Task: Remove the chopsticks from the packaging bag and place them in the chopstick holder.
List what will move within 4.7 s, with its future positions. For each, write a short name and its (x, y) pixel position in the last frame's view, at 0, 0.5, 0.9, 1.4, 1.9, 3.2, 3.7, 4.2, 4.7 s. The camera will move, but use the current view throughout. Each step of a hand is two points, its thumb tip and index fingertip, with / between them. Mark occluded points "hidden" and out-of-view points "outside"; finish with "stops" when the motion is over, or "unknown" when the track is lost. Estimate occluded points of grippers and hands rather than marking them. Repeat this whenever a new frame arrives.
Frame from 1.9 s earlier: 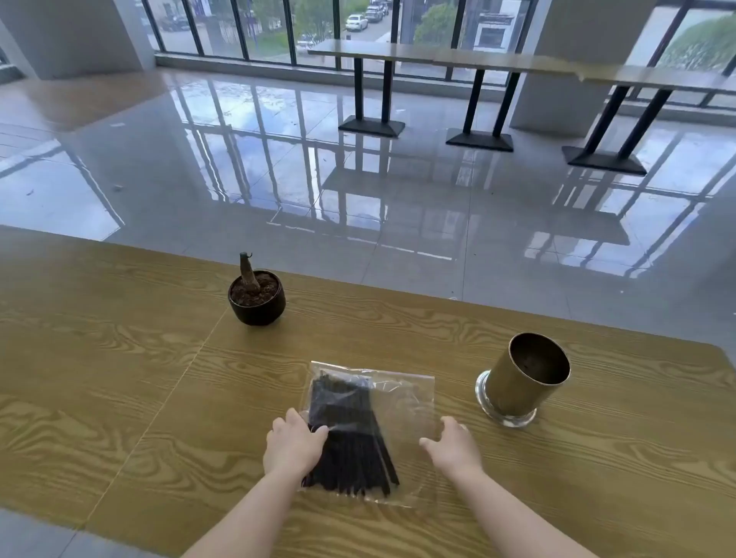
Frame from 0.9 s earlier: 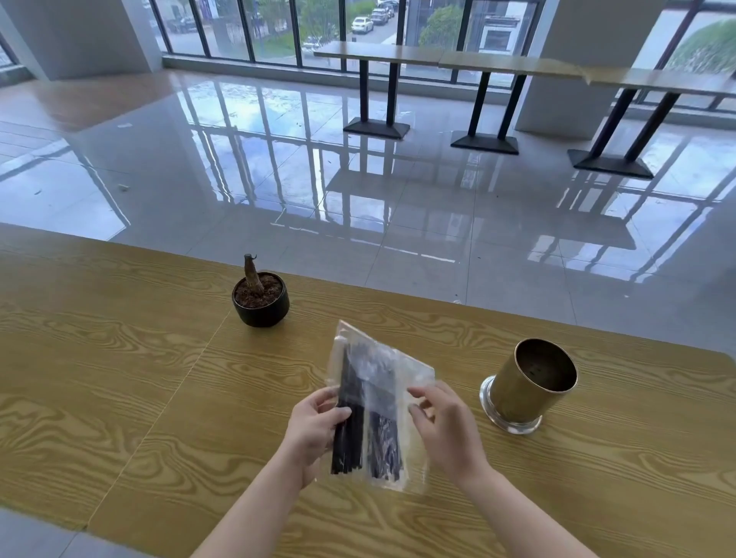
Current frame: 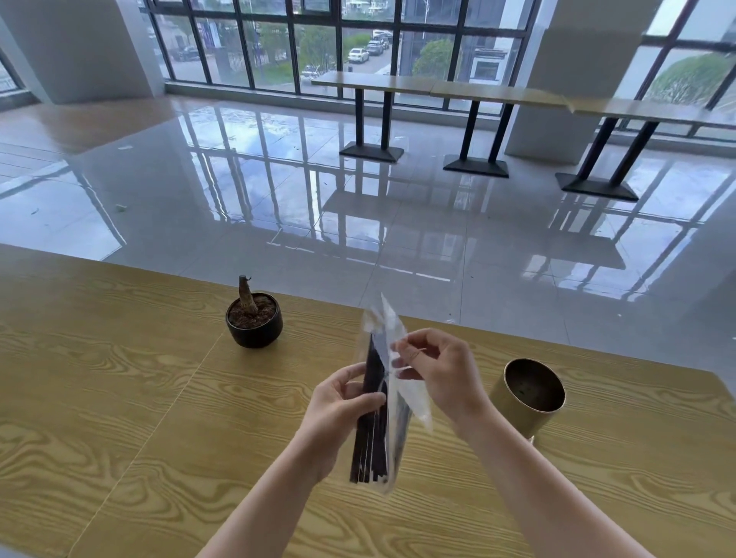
clear plastic packaging bag: (389, 391) (383, 379) (375, 375) (370, 378) (381, 358) (408, 344) (397, 371) (404, 351) (405, 364)
bundle of black chopsticks: (373, 414) (359, 394) (342, 385) (333, 382) (345, 383) (419, 388) (419, 424) (423, 399) (428, 421)
left hand: (384, 399)/(378, 367) (375, 372)/(373, 351) (358, 360)/(361, 348) (349, 361)/(356, 346) (374, 355)/(359, 332) (371, 329)/(324, 262) (372, 297)/(370, 284) (339, 261)/(347, 256) (360, 267)/(359, 267)
right hand: (399, 345)/(397, 347) (393, 374)/(401, 346) (392, 399)/(396, 366) (421, 362)/(419, 360) (435, 328)/(429, 326) (431, 291)/(430, 288) (440, 290)/(444, 283) (451, 276)/(447, 274) (454, 280)/(455, 281)

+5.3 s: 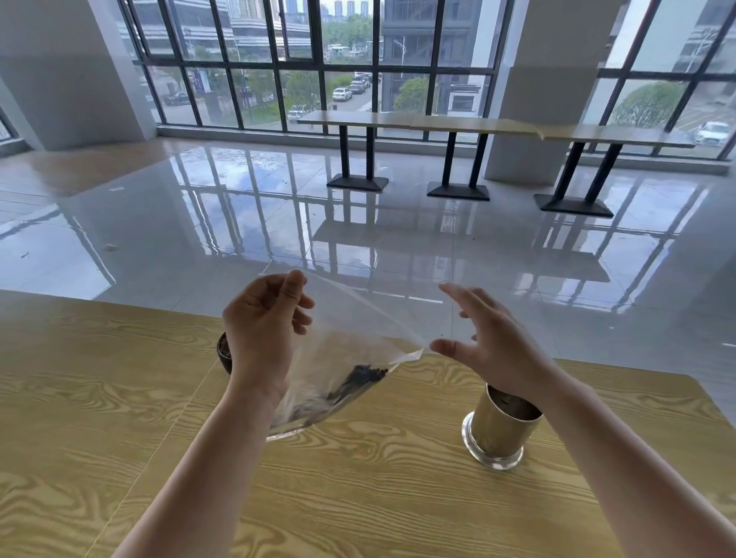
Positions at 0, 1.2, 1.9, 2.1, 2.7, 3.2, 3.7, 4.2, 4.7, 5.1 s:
clear plastic packaging bag: (333, 351) (398, 365) (399, 401) (393, 405) (364, 354) (362, 311) (378, 263) (446, 250) (463, 266) (464, 281)
bundle of black chopsticks: (333, 397) (418, 410) (382, 453) (380, 450) (398, 410) (424, 366) (436, 360) (429, 347) stops
left hand: (299, 272)/(305, 282) (389, 395)/(394, 352) (373, 395)/(371, 398) (371, 386)/(367, 389) (340, 334)/(340, 331) (314, 387)/(282, 368) (362, 372)/(366, 359) (373, 362)/(389, 358) (382, 353)/(384, 347) (367, 367)/(369, 364)
right hand: (427, 346)/(438, 286) (392, 308)/(397, 317) (443, 319)/(446, 287) (399, 356)/(398, 340) (421, 389)/(417, 392) (426, 309)/(426, 321) (433, 288)/(433, 277) (448, 349)/(461, 350) (440, 381)/(433, 338) (458, 377)/(456, 356)

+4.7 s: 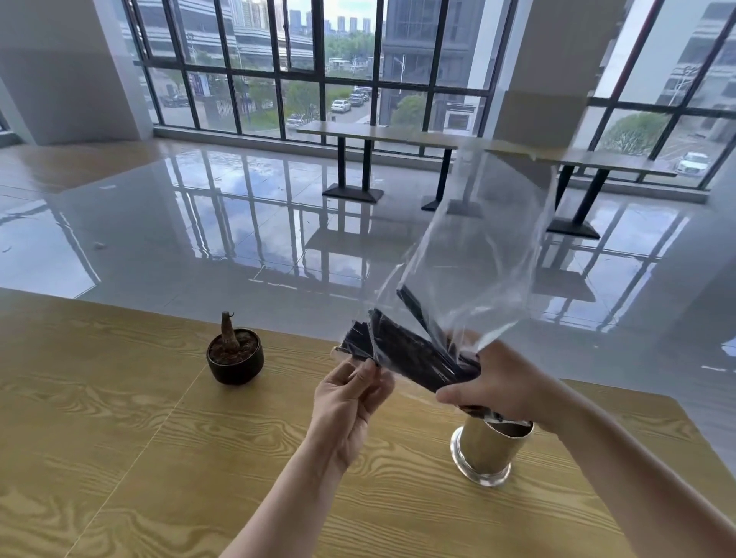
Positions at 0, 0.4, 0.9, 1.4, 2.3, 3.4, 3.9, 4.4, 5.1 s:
clear plastic packaging bag: (460, 282) (460, 296) (453, 300) (424, 332) (391, 317) (388, 293) (405, 302) (515, 334) (681, 408)
bundle of black chopsticks: (423, 359) (429, 361) (412, 365) (403, 372) (386, 370) (413, 359) (420, 363) (536, 413) (690, 506)
left hand: (377, 365)/(379, 359) (361, 378)/(364, 376) (336, 331)/(339, 332) (368, 291)/(367, 288) (283, 298)/(312, 292) (345, 339)/(351, 330) (399, 328)/(392, 321) (513, 363)/(503, 358) (634, 436)/(640, 440)
right hand: (435, 395)/(429, 352) (452, 392)/(450, 370) (452, 361)/(442, 345) (428, 366)/(406, 362) (395, 351)/(366, 356) (494, 292)/(478, 298) (531, 320)/(515, 317) (640, 418)/(619, 410) outside

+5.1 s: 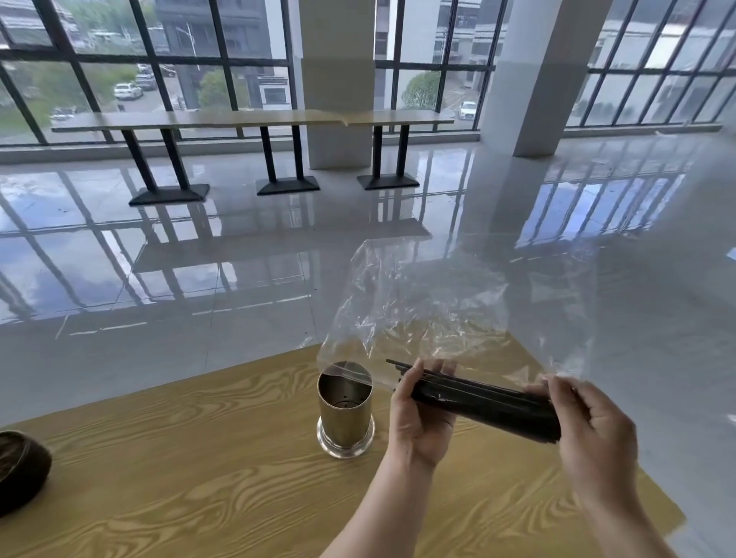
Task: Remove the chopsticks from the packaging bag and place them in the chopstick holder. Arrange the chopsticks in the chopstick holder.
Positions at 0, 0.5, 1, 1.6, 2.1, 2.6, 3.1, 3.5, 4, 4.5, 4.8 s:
clear plastic packaging bag: (454, 328) (444, 320) (403, 310) (390, 309) (386, 290) (388, 280) (409, 242) (426, 208) (300, 248) (167, 408) (163, 487)
bundle of black chopsticks: (481, 403) (473, 391) (430, 373) (366, 377) (349, 379) stops
left hand: (433, 365)/(437, 368) (418, 364)/(432, 369) (396, 362)/(417, 366) (373, 355)/(405, 357) (363, 356)/(400, 363) (370, 361)/(404, 367) (388, 341)/(404, 346) (369, 299)/(371, 297) (207, 321)/(192, 312) (60, 504)/(35, 499) outside
right hand: (554, 379)/(534, 381) (534, 359)/(521, 358) (465, 315)/(468, 319) (468, 334)/(471, 325) (473, 280)/(465, 290) (486, 253)/(476, 263) (523, 222)/(508, 231) (580, 213)/(566, 204) (430, 284)/(426, 274) (277, 408)/(277, 402) (274, 480)/(269, 477)

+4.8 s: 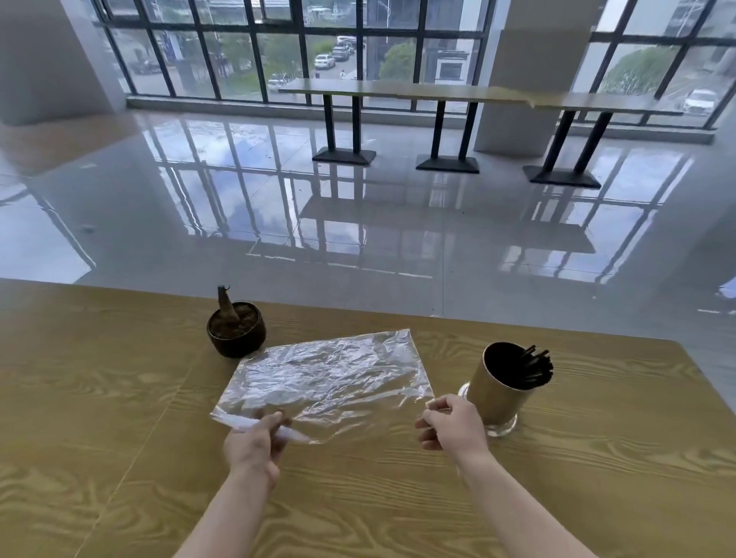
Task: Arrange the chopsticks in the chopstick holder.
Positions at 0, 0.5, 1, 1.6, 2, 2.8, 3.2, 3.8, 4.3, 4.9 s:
clear plastic packaging bag: (328, 385) (327, 420) (321, 426) (307, 422) stops
bundle of black chopsticks: (527, 366) (527, 366) (527, 366) (527, 366) (527, 366) (521, 344) (511, 347) (512, 349) (510, 353) (520, 351)
left hand: (285, 417)/(275, 421) (266, 468)/(253, 436) (323, 474)/(317, 451) (452, 430)/(448, 394) (528, 393)/(512, 354) (513, 361)/(518, 352) (510, 358)/(507, 341) (498, 339)/(491, 329) (497, 336)/(499, 333) (444, 260)/(444, 260)
right hand: (430, 419)/(427, 414) (413, 452)/(415, 436) (403, 459)/(405, 455) (523, 414)/(533, 410) (531, 386)/(559, 356) (509, 346)/(517, 347) (496, 344)/(503, 338) (516, 339)/(512, 323) (503, 326)/(497, 327) (545, 321)/(537, 310)

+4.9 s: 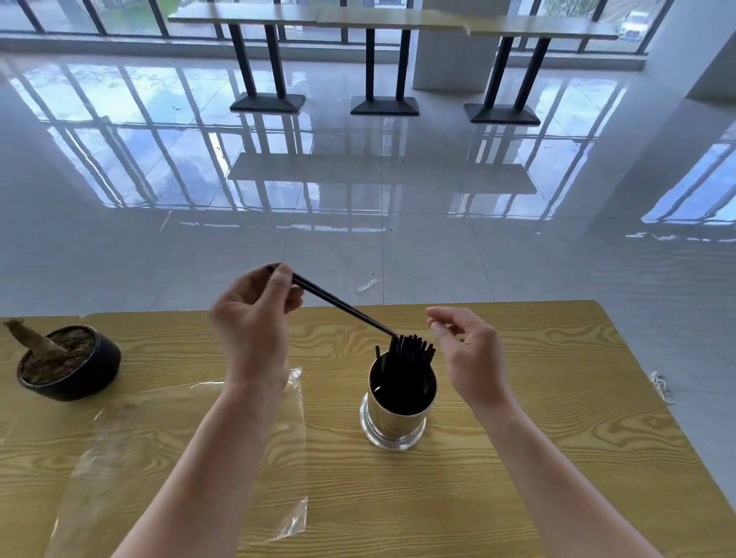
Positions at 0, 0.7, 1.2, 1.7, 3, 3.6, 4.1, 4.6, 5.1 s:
black chopstick: (333, 299) (444, 329) (433, 342) (424, 355) hidden hidden hidden hidden hidden
black chopstick: (333, 303) (444, 327) (398, 320) (360, 315) hidden hidden hidden hidden hidden
small bunch of black chopsticks: hidden hidden hidden hidden hidden hidden hidden (414, 335) (431, 306)
left hand: (285, 268)/(283, 269) (357, 362)/(358, 358) (409, 365)/(417, 355) (330, 315)/(324, 315) (386, 352)/(379, 335) (391, 358)/(386, 335) (388, 357)/(385, 336) (390, 360)/(386, 335) (385, 362)/(378, 331)
right hand: (435, 326)/(426, 313) (477, 297)/(468, 305) (414, 353)/(408, 353) (437, 340)/(436, 321) (430, 342)/(430, 330) (412, 333)/(400, 328) (406, 338)/(402, 330) (409, 314)/(407, 308) (446, 255)/(443, 246)

